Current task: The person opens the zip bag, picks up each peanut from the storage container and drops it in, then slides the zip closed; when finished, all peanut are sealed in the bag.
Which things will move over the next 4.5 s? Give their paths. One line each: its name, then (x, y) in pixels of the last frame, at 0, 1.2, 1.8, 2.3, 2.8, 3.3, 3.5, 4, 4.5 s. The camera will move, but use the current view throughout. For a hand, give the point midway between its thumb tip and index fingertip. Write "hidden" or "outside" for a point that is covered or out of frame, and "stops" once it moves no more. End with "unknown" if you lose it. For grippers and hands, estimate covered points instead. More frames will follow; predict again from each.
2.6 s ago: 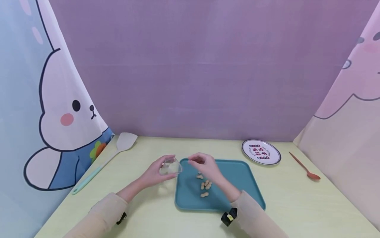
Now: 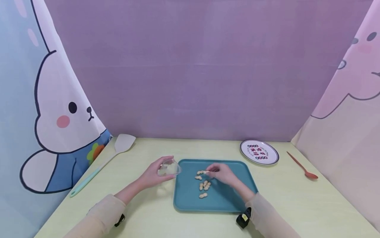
peanut in shell: (206, 172) (187, 164) (176, 162) hidden hidden hidden hidden hidden hidden
right hand: (205, 173) (186, 164) (174, 163) (177, 163) (190, 165) (198, 171) (202, 175) (207, 182) (209, 189)

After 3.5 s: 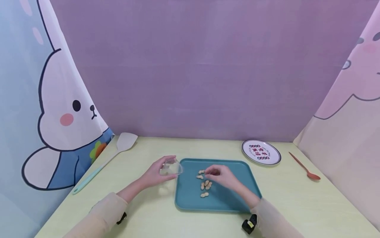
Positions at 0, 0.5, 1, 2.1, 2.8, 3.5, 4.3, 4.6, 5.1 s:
peanut in shell: (208, 186) (208, 186) (209, 187) (203, 172) (186, 164) (176, 163) hidden hidden hidden
right hand: (203, 175) (208, 182) (210, 188) (203, 173) (187, 163) (175, 164) (179, 164) (186, 164) (200, 169)

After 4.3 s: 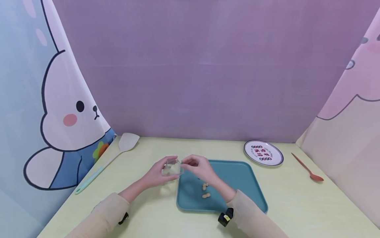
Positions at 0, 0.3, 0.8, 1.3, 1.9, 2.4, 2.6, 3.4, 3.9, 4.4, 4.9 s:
peanut in shell: (208, 183) (208, 183) (208, 183) (208, 183) (209, 184) (209, 183) (209, 178) (202, 170) (191, 166) (179, 166) (176, 165)
right hand: (181, 164) (188, 165) (201, 170) (207, 176) (206, 184) (208, 185) (207, 180) (200, 171) (189, 167) (179, 167) (176, 165)

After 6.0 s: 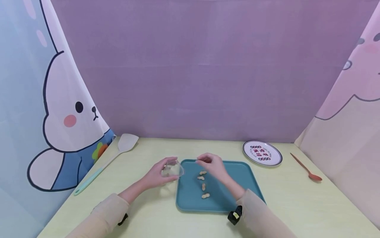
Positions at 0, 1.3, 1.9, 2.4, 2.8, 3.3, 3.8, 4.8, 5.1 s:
peanut in shell: (202, 173) (201, 174) (201, 172) (202, 169) (200, 166) (191, 163) (179, 166) hidden hidden
right hand: (196, 160) (201, 174) (201, 175) (201, 171) (200, 167) (191, 164) (179, 166) (184, 165) (190, 166)

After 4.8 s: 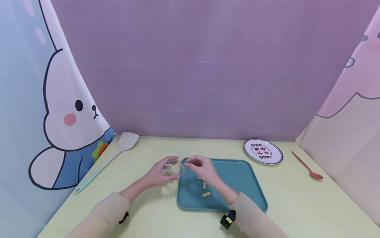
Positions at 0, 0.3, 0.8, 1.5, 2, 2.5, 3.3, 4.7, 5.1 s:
peanut in shell: (201, 178) (201, 178) (201, 178) (201, 178) (201, 178) (203, 173) (198, 162) (177, 162) hidden
right hand: (184, 164) (190, 165) (198, 171) (200, 175) (200, 179) (201, 173) (197, 162) (175, 164) (181, 165)

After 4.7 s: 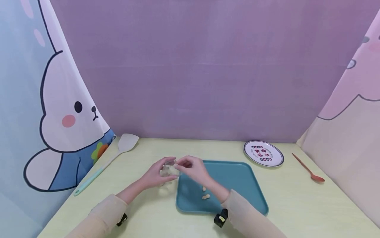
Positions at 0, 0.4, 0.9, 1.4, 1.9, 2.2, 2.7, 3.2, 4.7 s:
peanut in shell: (204, 188) (204, 188) (204, 188) (204, 188) (205, 188) (205, 189) (205, 189) (204, 182) (176, 166)
right hand: (175, 166) (180, 167) (193, 172) (199, 181) (201, 185) (203, 187) (204, 190) (202, 184) (174, 166)

